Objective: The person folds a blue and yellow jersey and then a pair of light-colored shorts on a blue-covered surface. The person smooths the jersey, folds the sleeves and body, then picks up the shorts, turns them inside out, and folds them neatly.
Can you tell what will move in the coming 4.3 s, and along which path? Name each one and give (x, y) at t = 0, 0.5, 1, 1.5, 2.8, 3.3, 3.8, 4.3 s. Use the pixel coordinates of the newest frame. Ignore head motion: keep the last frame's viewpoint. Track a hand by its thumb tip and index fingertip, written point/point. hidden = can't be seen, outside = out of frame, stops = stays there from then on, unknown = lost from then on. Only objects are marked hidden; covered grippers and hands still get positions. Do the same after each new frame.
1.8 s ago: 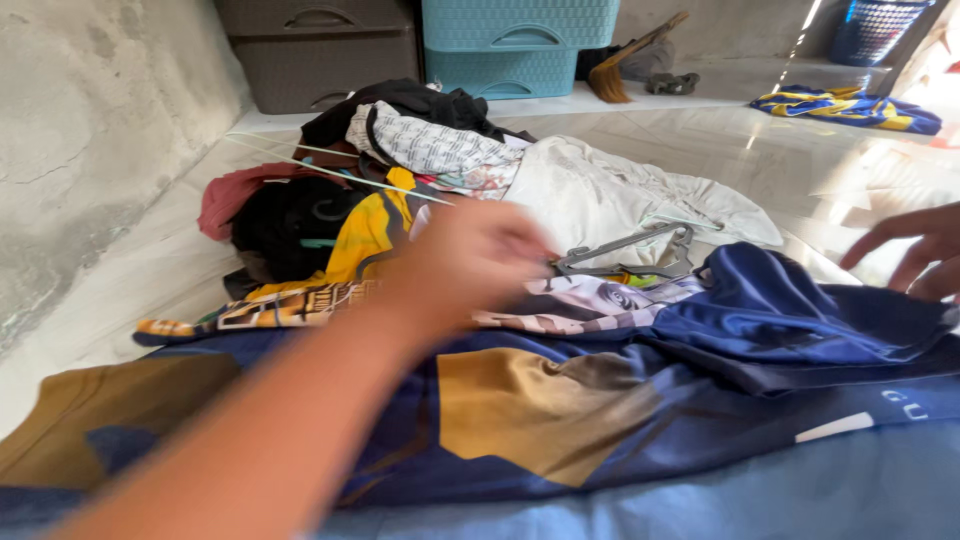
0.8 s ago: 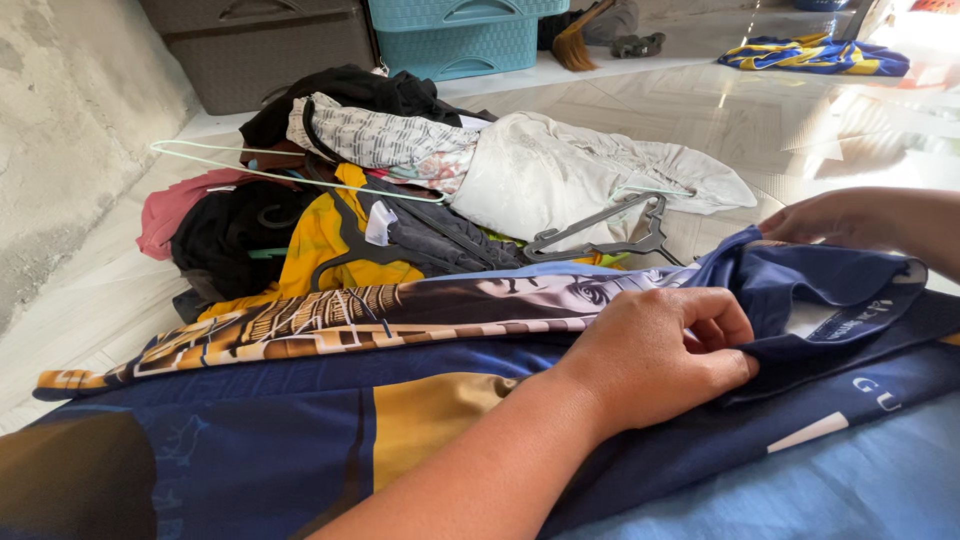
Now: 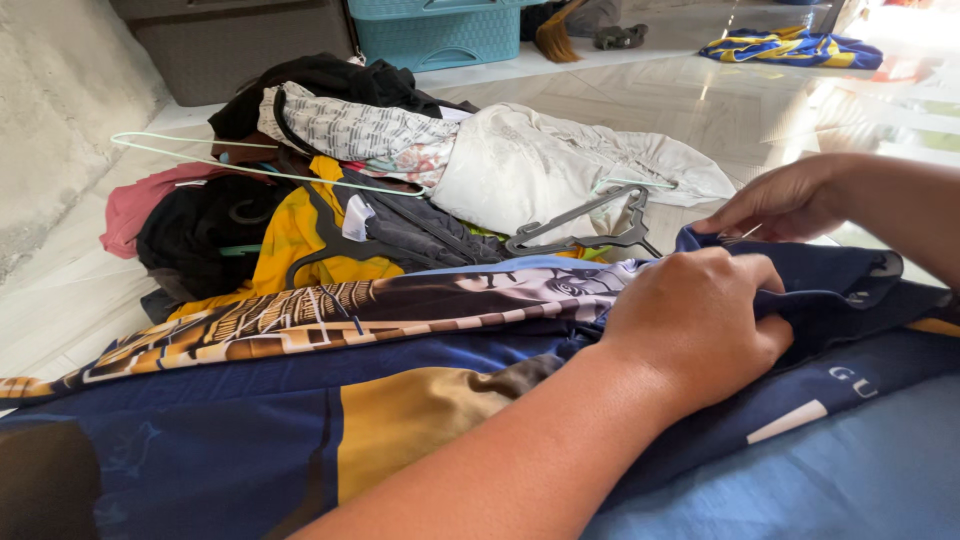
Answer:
navy blue and yellow jersey: (465, 375) (486, 391) (481, 390) (572, 391) (469, 395) (453, 386) (468, 400) (531, 384)
left hand: (793, 332)/(777, 290) (388, 241)/(419, 216) (319, 276)/(340, 242) (707, 354)/(733, 319) (232, 364)/(244, 347) (135, 376)/(122, 383) (507, 305)/(508, 288) (595, 323)/(599, 301)
right hand: (714, 218)/(715, 231) (804, 230)/(768, 205) (875, 271)/(836, 257) (862, 272)/(833, 256) (557, 353)/(539, 338) (542, 357)/(569, 345) (789, 259)/(813, 244) (820, 281)/(812, 260)

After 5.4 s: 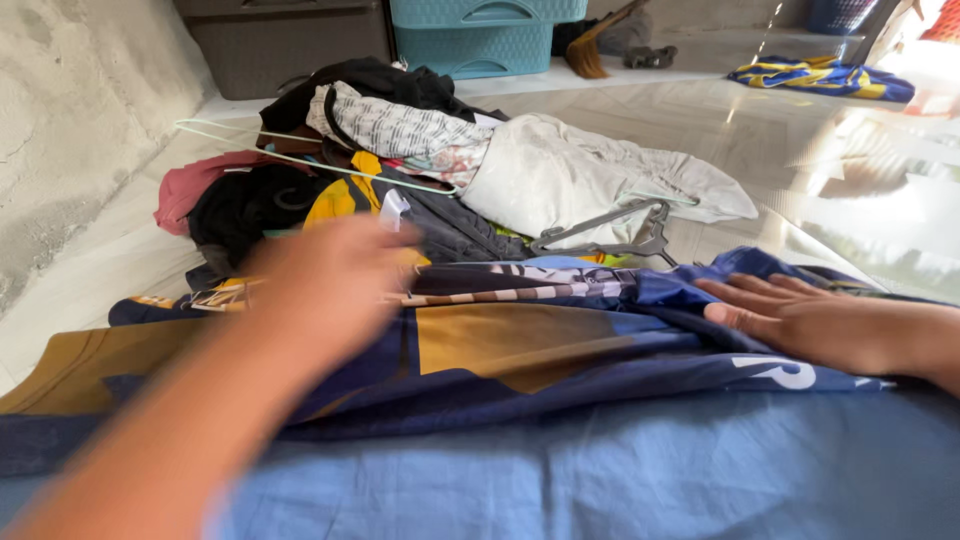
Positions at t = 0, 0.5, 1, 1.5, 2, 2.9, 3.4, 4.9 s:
navy blue and yellow jersey: (487, 345) (473, 357) (451, 362) (420, 384) (396, 375) (440, 382) (438, 381) (611, 348)
left hand: (401, 255)/(400, 237) (135, 347)/(113, 357) (45, 366)/(18, 427) (54, 349)/(58, 368) (91, 293)/(112, 306) (174, 295)/(175, 344) (177, 324)/(201, 358) (605, 384)/(588, 369)
right hand: (713, 317)/(680, 275) (578, 434)/(572, 419) (494, 498)/(469, 452) (232, 329)/(255, 326) (230, 295)/(241, 294) (241, 314)/(248, 320) (246, 308)/(234, 286) (530, 276)/(513, 272)

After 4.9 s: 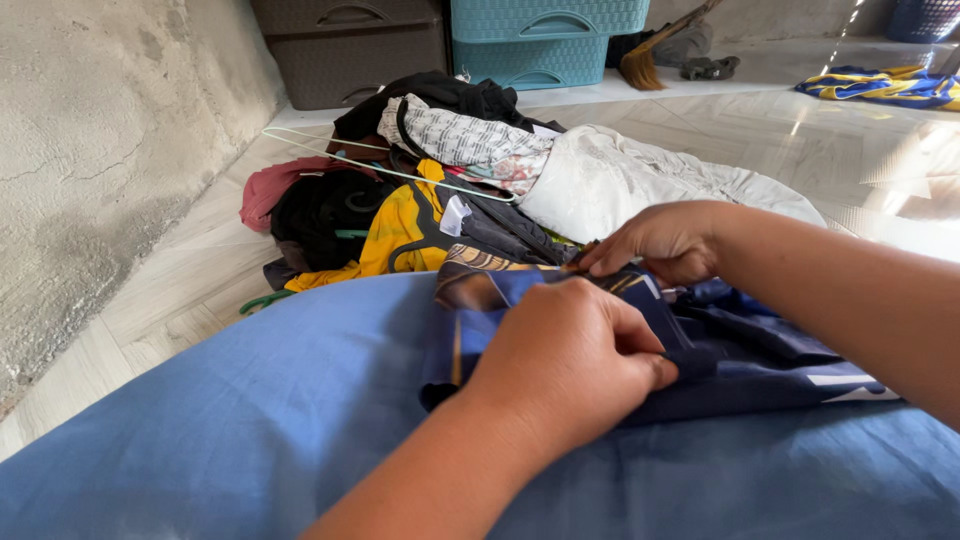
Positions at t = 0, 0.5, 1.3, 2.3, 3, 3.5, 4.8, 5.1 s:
navy blue and yellow jersey: (675, 342) (689, 331) (672, 373) (703, 347) (658, 347) (665, 343) (706, 345) (544, 106)
left hand: (673, 370)/(655, 356) (717, 384)/(696, 368) (549, 334)/(504, 375) (686, 209)/(640, 238) (802, 321)/(766, 334) (822, 312)/(788, 313) (611, 298)/(607, 305) (532, 101)/(549, 48)
right hand: (592, 269)/(574, 265) (623, 290)/(597, 260) (534, 303)/(482, 290) (655, 180)/(625, 160) (720, 269)/(718, 277) (826, 252)/(803, 262) (628, 268)/(596, 243) (679, 96)/(674, 43)

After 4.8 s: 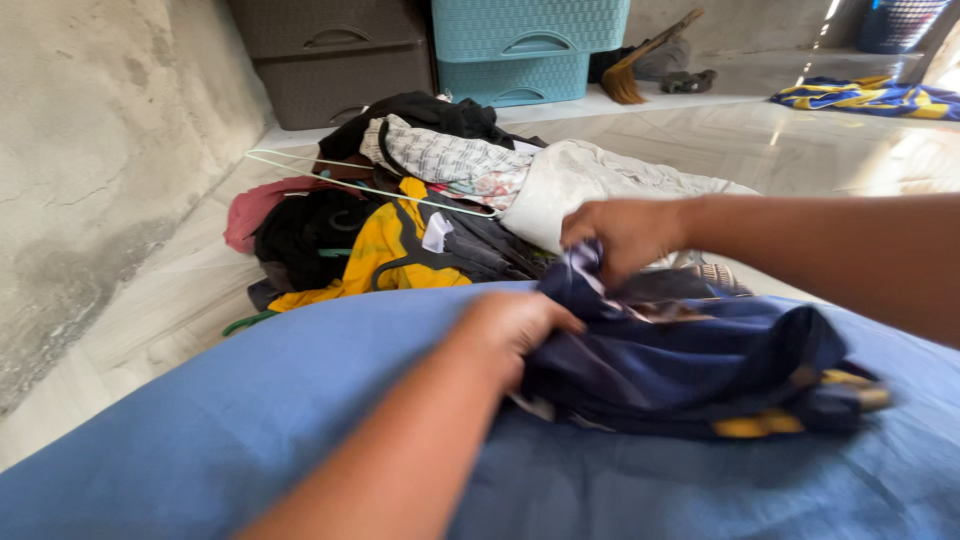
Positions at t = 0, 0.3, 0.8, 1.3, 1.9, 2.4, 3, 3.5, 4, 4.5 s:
navy blue and yellow jersey: (682, 360) (514, 143) (558, 412) (575, 420) (576, 428) (588, 428) (564, 439) (576, 404) (663, 214) (667, 252)
left hand: (589, 319)/(586, 326) (501, 140)/(514, 92) (486, 532)/(493, 478) (428, 255)/(439, 264) (441, 284)/(432, 292) (423, 343)/(392, 294) (439, 371)/(399, 392) (472, 323)/(502, 334) (567, 177)/(589, 183) (616, 274)/(609, 235)
right hand: (607, 288)/(575, 266) (638, 129)/(631, 82) (720, 528)/(679, 451) (643, 272)/(651, 287) (685, 326)/(688, 297) (763, 402)/(733, 341) (693, 364)/(750, 329) (684, 385)/(649, 307) (747, 208)/(726, 133) (667, 301)/(679, 244)

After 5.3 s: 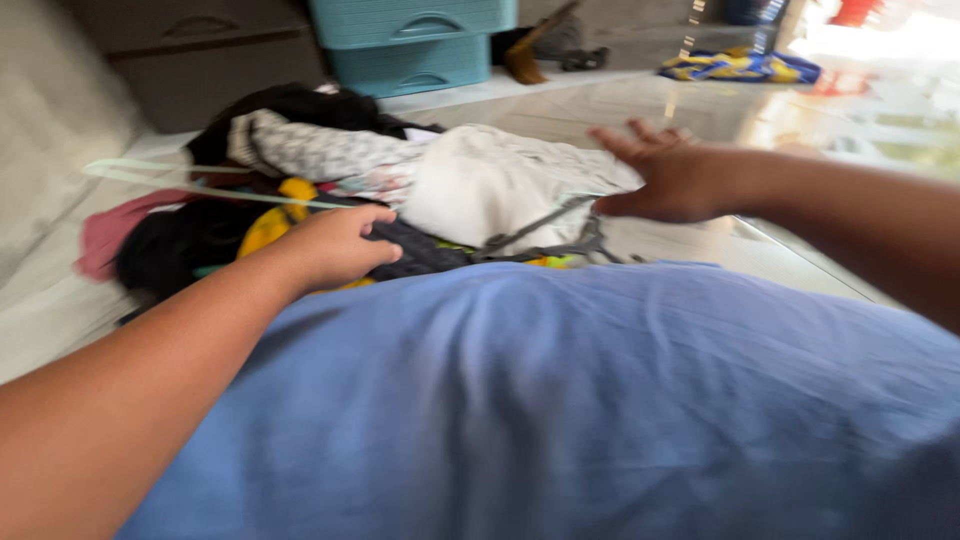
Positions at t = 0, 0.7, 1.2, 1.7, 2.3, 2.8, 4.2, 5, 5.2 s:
off-white shorts: (510, 183) (510, 183) (680, 143) (463, 228) (507, 185) (488, 206) (516, 222) (501, 235) (512, 187)
mint green wire hanger: (743, 206) (743, 206) (743, 206) (743, 206) (589, 194) (495, 202) (712, 246) (855, 343) (855, 343)
left hand: (401, 255)/(394, 214) (488, 155)/(508, 136) (567, 166)/(550, 136) (275, 158)/(257, 149) (502, 197)/(467, 165) (362, 159)/(386, 168) (467, 179)/(464, 180) (441, 153)/(457, 124) (492, 11)/(520, 28)
right hand: (601, 208)/(601, 126) (559, 219)/(549, 174) (527, 151)/(527, 136) (598, 278)/(604, 233) (520, 201)/(525, 189) (559, 222)/(546, 236) (628, 262)/(616, 264) (578, 186)/(570, 173) (528, 215)/(539, 199)

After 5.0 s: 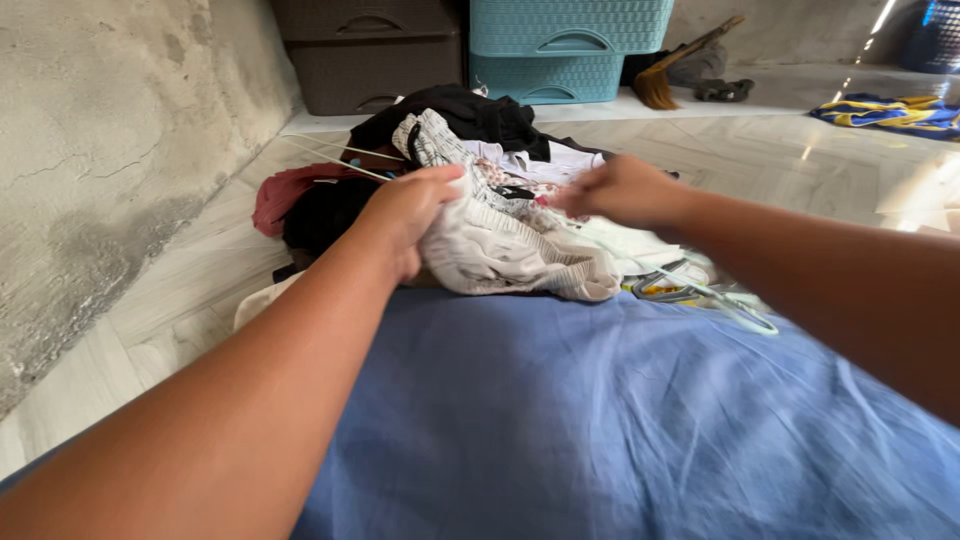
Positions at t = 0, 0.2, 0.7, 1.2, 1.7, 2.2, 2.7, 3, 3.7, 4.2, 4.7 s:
off-white shorts: (502, 247) (506, 205) (598, 207) (546, 233) (610, 211) (590, 247) (560, 259) (575, 296) (570, 314) (573, 195) (535, 236)
left hand: (456, 187)/(470, 166) (481, 91)/(503, 99) (451, 238)/(465, 240) (432, 114)/(479, 102) (552, 210)/(545, 216) (507, 273)/(501, 263) (497, 284)/(494, 269) (429, 235)/(432, 229) (483, 180)/(535, 179) (411, 232)/(417, 203) (468, 231)/(445, 229)
right hand: (565, 211)/(561, 202) (527, 235)/(537, 224) (714, 75)/(641, 103) (598, 237)/(567, 250) (666, 71)/(598, 124) (629, 152)/(599, 161) (581, 263)/(562, 278) (598, 223)/(577, 241) (600, 242)/(599, 247) (612, 278)/(612, 280) (672, 204)/(661, 208)

